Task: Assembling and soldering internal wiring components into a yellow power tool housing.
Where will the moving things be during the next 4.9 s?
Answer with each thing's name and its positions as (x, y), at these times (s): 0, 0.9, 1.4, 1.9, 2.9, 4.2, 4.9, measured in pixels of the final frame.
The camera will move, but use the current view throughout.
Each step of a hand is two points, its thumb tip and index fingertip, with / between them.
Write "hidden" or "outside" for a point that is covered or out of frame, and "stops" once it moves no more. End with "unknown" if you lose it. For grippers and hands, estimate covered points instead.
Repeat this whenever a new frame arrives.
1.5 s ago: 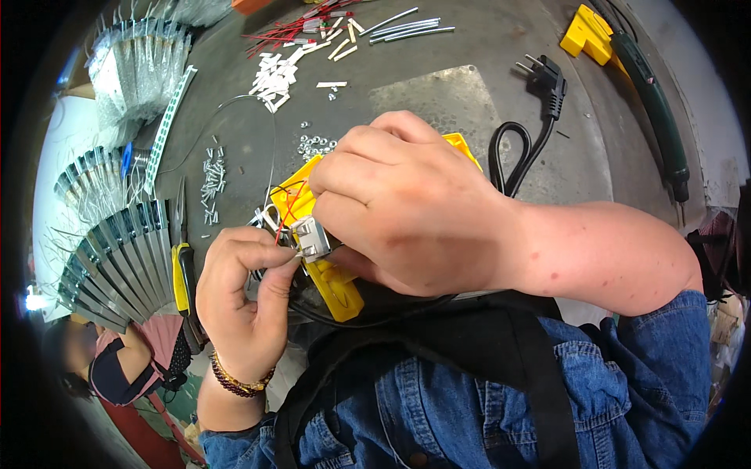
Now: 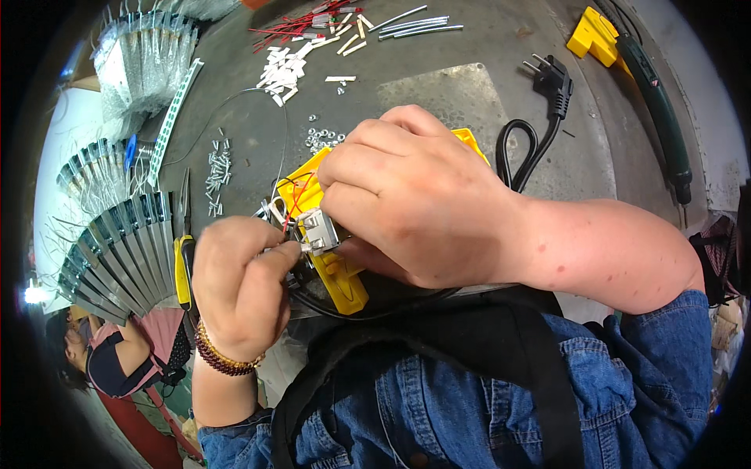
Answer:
yellow plastic tool housing: (333, 265) (334, 265) (336, 264) (332, 265) (333, 267) (328, 216) (363, 239)
white and silver switch with wires: (318, 232) (323, 229) (323, 228) (323, 232) (319, 232) (350, 204) (348, 217)
grey metal blade with bracket: hidden hidden hidden (282, 272) (282, 272) (233, 275) (243, 266)
left hand: (286, 262)/(287, 248) (295, 257)/(296, 252) (290, 255)/(285, 247) (276, 226)/(280, 213) (286, 239)/(281, 231) (341, 291)/(343, 270) (357, 310)/(343, 283)
right hand: (356, 221)/(361, 216) (358, 219)/(362, 213) (368, 239)/(355, 205) (377, 243)/(350, 209) (371, 243)/(359, 212) (343, 236)/(366, 182) (355, 211)/(334, 186)

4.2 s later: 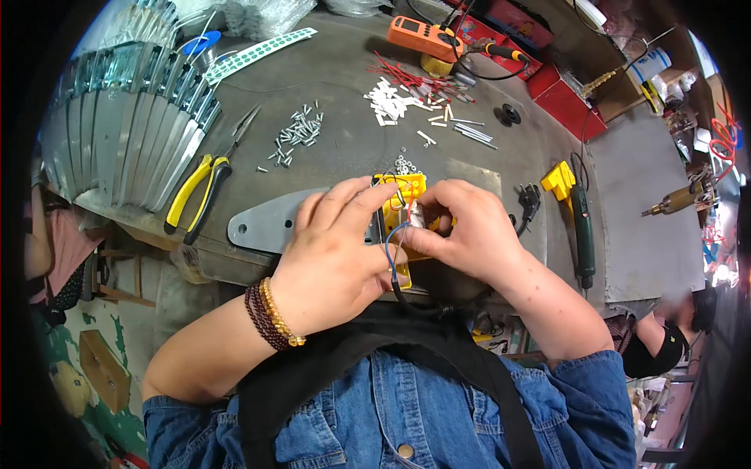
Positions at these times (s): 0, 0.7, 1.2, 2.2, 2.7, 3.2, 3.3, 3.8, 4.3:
yellow plastic tool housing: (399, 217) (415, 243) (412, 243) (403, 206) (397, 230) (397, 253) (396, 257) (421, 233) (447, 197)
white and silver switch with wires: (415, 217) (413, 224) (412, 224) (414, 233) (411, 233) (408, 242) (406, 242) (400, 245) (438, 222)
grey metal blade with bracket: (276, 223) (282, 222) (279, 225) (283, 223) (339, 242) (324, 264) (322, 265) (323, 263) (311, 241)
black power cord with plug: (519, 229) (519, 229) (519, 229) (519, 229) (519, 229) (519, 229) (519, 229) (519, 229) (519, 254)
left hand: (376, 277)/(398, 258) (367, 302)/(379, 271) (372, 302)/(364, 282) (375, 285)/(379, 266) (356, 241)/(362, 178) (357, 234)/(360, 178) (369, 234)/(363, 189) (401, 249)/(366, 203) (397, 232)/(445, 114)
right hand: (407, 234)/(427, 209) (425, 221)/(409, 200) (423, 225)/(420, 193) (428, 250)/(415, 208) (424, 254)/(410, 209) (421, 256)/(413, 214) (418, 259)/(411, 220) (435, 266)/(445, 197) (583, 242)/(594, 227)

